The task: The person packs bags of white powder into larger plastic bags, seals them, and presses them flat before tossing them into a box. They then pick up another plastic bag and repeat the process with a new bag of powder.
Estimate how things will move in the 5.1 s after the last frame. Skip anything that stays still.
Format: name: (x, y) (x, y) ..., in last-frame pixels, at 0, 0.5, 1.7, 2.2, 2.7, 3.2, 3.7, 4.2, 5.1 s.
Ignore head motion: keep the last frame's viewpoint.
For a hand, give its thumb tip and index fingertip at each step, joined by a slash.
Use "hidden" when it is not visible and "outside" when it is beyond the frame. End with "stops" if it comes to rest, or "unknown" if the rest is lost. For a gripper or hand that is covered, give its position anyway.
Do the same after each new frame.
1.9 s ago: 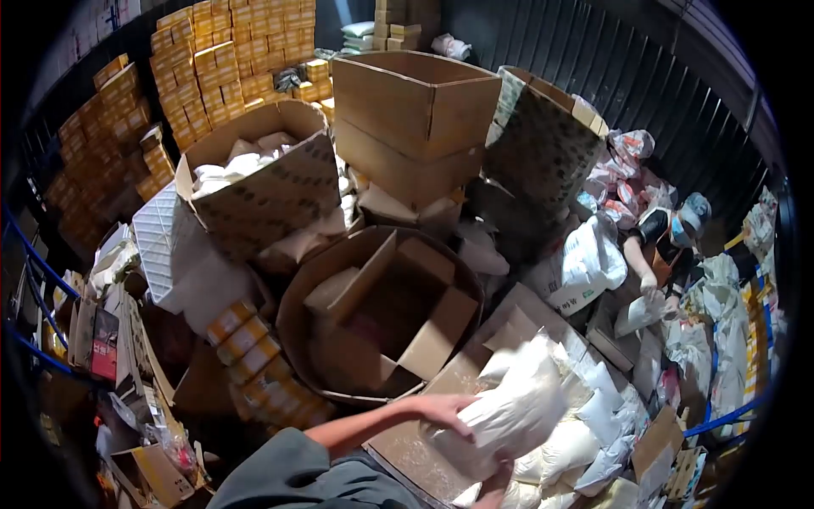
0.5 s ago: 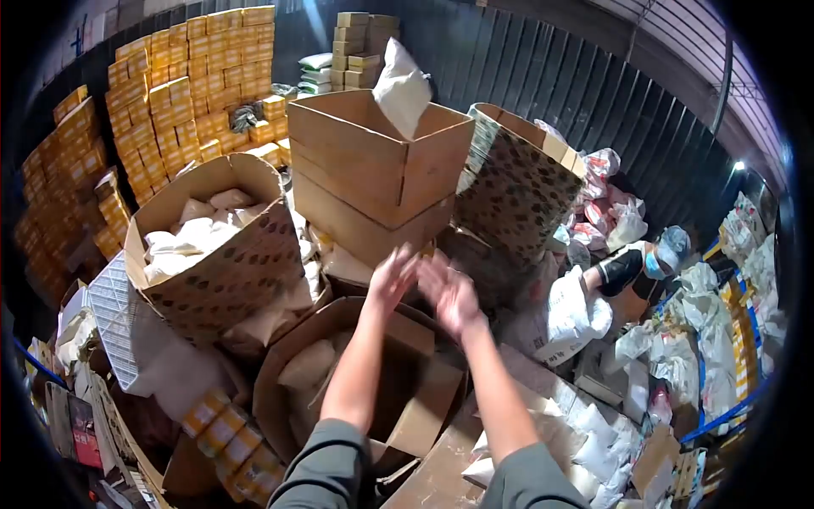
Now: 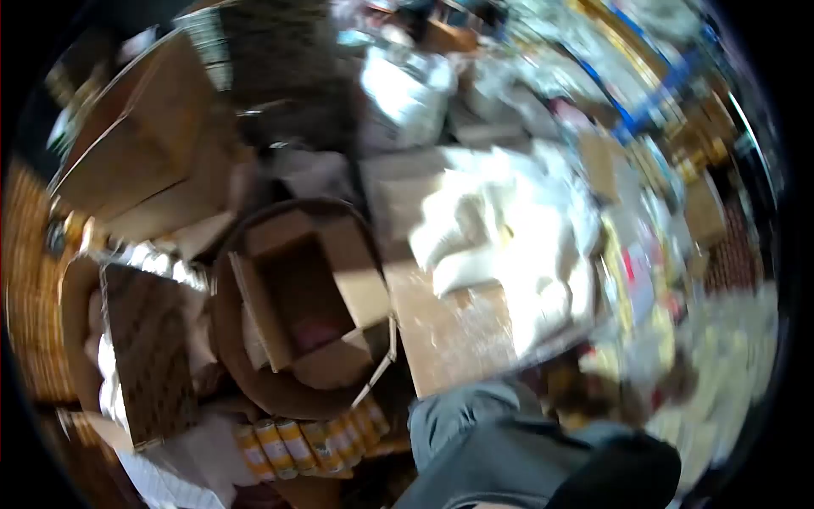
clear plastic zip bag: hidden (658, 315) (652, 294) (653, 296) (646, 299) (690, 315) (650, 310) (615, 359) (550, 440)
left hand: (377, 436)/(385, 440) (285, 307)/(282, 296) (594, 346)/(587, 342) (535, 439)/(536, 438) (544, 402)/(543, 399) (539, 381)/(538, 381) (604, 339)/(602, 338) (555, 398)/(552, 394) (556, 470)/(552, 466)
right hand: (573, 382)/(569, 381) (556, 344)/(547, 336) (627, 299)/(627, 300) (636, 297)/(636, 297) (648, 306)/(650, 307) (710, 325)/(708, 326) (598, 357)/(596, 355) (604, 318)/(601, 318) (585, 235)/(586, 233)

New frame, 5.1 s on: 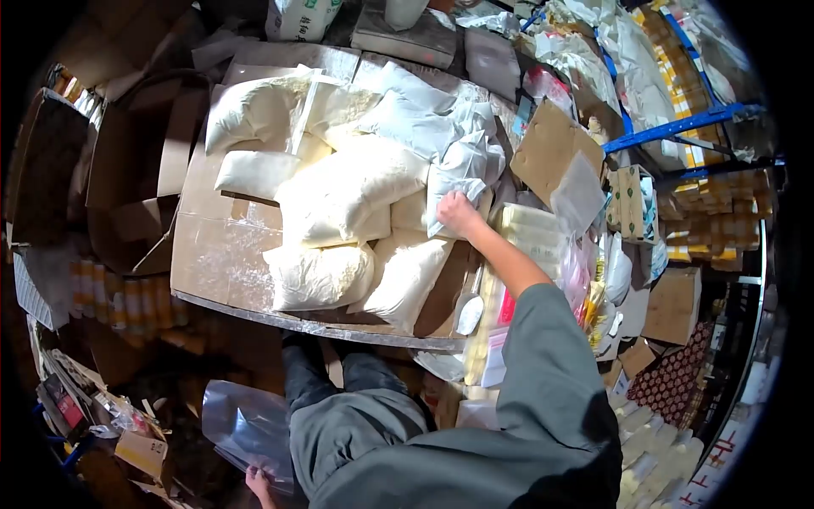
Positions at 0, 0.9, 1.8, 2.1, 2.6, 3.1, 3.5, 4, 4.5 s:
clear plastic zip bag: (249, 430) (236, 377) (197, 360) (205, 345) (193, 347) (202, 349) (206, 372) (224, 328) (235, 334)
grey-white labeled pouch: (460, 178) (525, 180) (660, 244) (683, 248) (496, 363) (463, 268) (467, 258) (474, 252) (549, 240)
left hand: (261, 470)/(259, 463) (238, 422)/(237, 415) (231, 405)/(232, 400) (227, 392)/(228, 386) (231, 380)/(231, 375) (225, 391)/(226, 385) (222, 420)/(221, 414) (236, 377)/(238, 373) (235, 366)/(236, 360)
right hand: (445, 211)/(450, 209) (558, 146)/(563, 152) (710, 213)/(717, 221) (731, 222)/(728, 212) unknown

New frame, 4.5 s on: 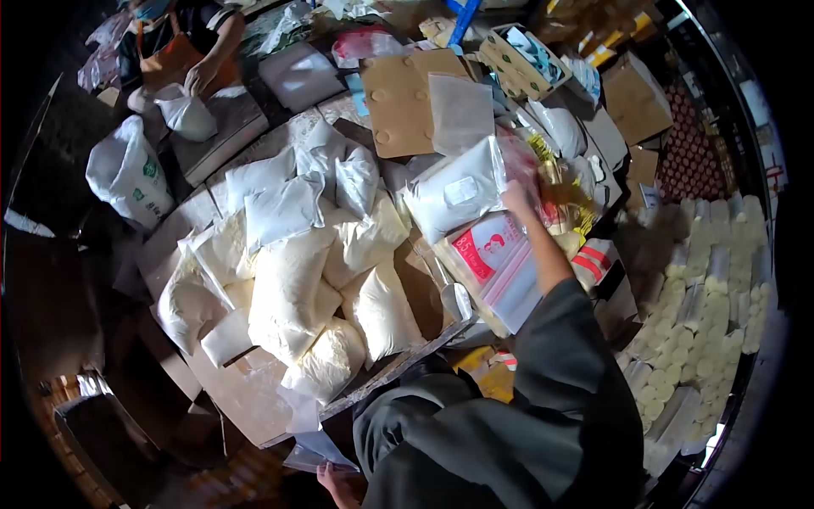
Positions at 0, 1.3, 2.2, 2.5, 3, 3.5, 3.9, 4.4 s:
clear plastic zip bag: (312, 445) (314, 449) (323, 448) (322, 449) (331, 451) (314, 456) (260, 503) (264, 506)
grey-white labeled pouch: (458, 190) (478, 197) (474, 197) (473, 197) (464, 191) (461, 207) stops
left hand: (329, 465)/(327, 459) (344, 471)/(341, 466) (364, 478)/(360, 472) (368, 484)/(364, 477) (373, 485)/(369, 478) (303, 475)/(310, 473) outside/(274, 506) outside
right hand: (500, 194)/(502, 192) (429, 213)/(443, 174) unknown

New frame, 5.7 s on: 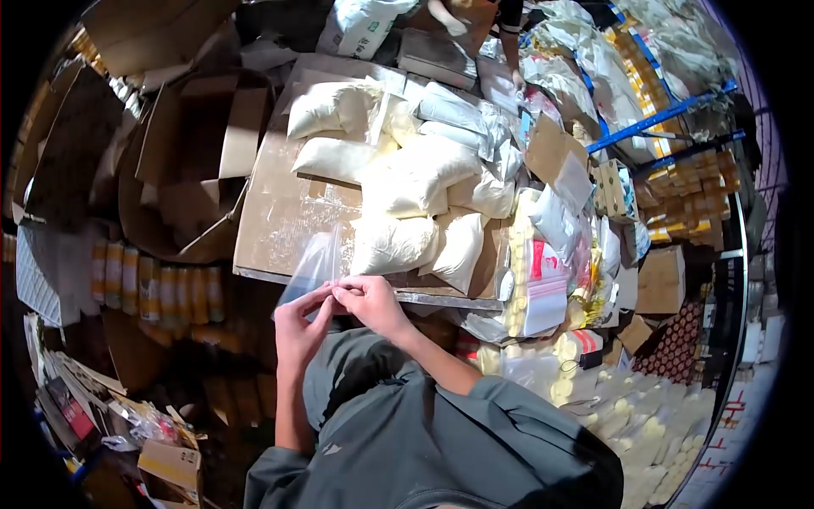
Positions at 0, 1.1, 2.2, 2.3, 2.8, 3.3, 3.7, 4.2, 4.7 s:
clear plastic zip bag: (313, 270) (391, 261) (367, 260) (358, 267) (359, 285) (325, 287) (317, 277) (289, 271) (284, 302)
left hand: (331, 300)/(331, 287) (373, 296)/(374, 283) (336, 297)/(333, 287) (333, 303)/(331, 295) (348, 338)/(343, 342) (315, 301)/(310, 304) (269, 304)/(260, 308) (282, 306)/(272, 300) (296, 350)/(291, 344)
right hand: (337, 290)/(333, 285) (380, 287)/(384, 289) (343, 298)/(351, 303) (341, 302)/(350, 306) (357, 343)/(362, 347) (375, 309)/(388, 310) (398, 288)/(407, 288) (352, 302)/(366, 301) (349, 295)/(356, 295)

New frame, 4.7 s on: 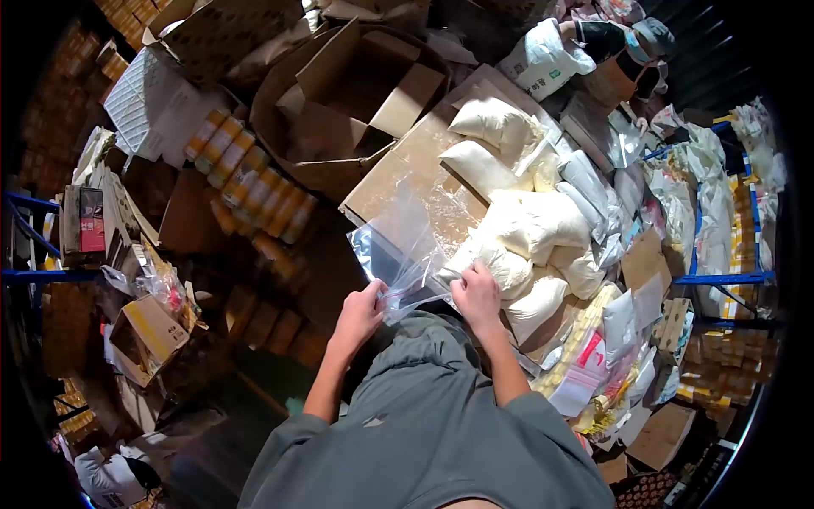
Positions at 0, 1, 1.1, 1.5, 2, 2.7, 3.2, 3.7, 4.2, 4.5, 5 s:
clear plastic zip bag: (401, 255) (425, 259) (430, 258) (444, 270) (416, 269) (399, 281) (407, 330) (437, 321) (472, 279) (497, 259) (541, 306)
left hand: (383, 301)/(382, 293) (349, 265)/(346, 260) (365, 260)/(362, 255) (390, 270)/(390, 258) (365, 274)/(369, 268) (367, 296)/(372, 288) (397, 333)/(427, 320) (453, 252)/(448, 237) (453, 272)/(465, 234) (445, 299)/(462, 284) (510, 292)/(498, 290)
right hand: (459, 281)/(464, 285) (443, 303)/(440, 289) (454, 300)/(451, 290) (474, 298)/(472, 296) (456, 294)/(458, 289) (439, 299)/(438, 295) (450, 289)/(454, 284) (493, 285)/(485, 270) (537, 269)/(538, 262) (538, 280)/(534, 278) (571, 347)/(568, 287)

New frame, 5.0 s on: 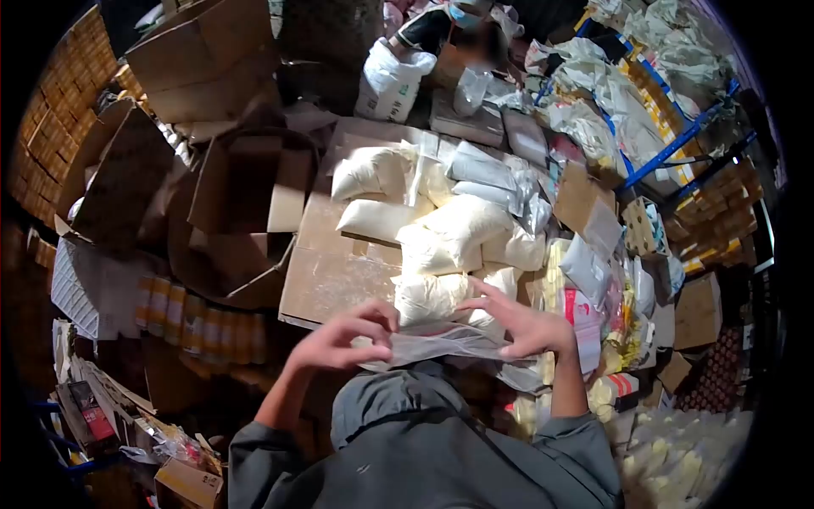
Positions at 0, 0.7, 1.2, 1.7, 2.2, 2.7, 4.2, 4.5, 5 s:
clear plastic zip bag: (439, 344) (431, 331) (459, 349) (483, 333) (499, 318) (503, 334) (402, 326) (383, 349) (393, 385)
clear bag of white powder: (435, 299) (435, 299) (435, 299) (435, 299) (435, 299) (435, 299) (354, 270) (340, 266) (345, 302)
left hand: (390, 355)/(384, 355) (376, 267)/(383, 288) (429, 305)/(437, 306) (454, 327)/(458, 332) (478, 325)/(481, 326) (465, 337)/(470, 337) (348, 268)/(355, 276) (324, 291)/(328, 298) (323, 348)/(332, 355)
right hand: (503, 354)/(465, 308) (491, 341)/(496, 350) (499, 310)/(504, 321) (484, 290)/(486, 288) (472, 279)/(470, 280) (468, 300)/(473, 304) (399, 259)/(401, 261) (376, 288)/(377, 293) (399, 326)/(399, 333)

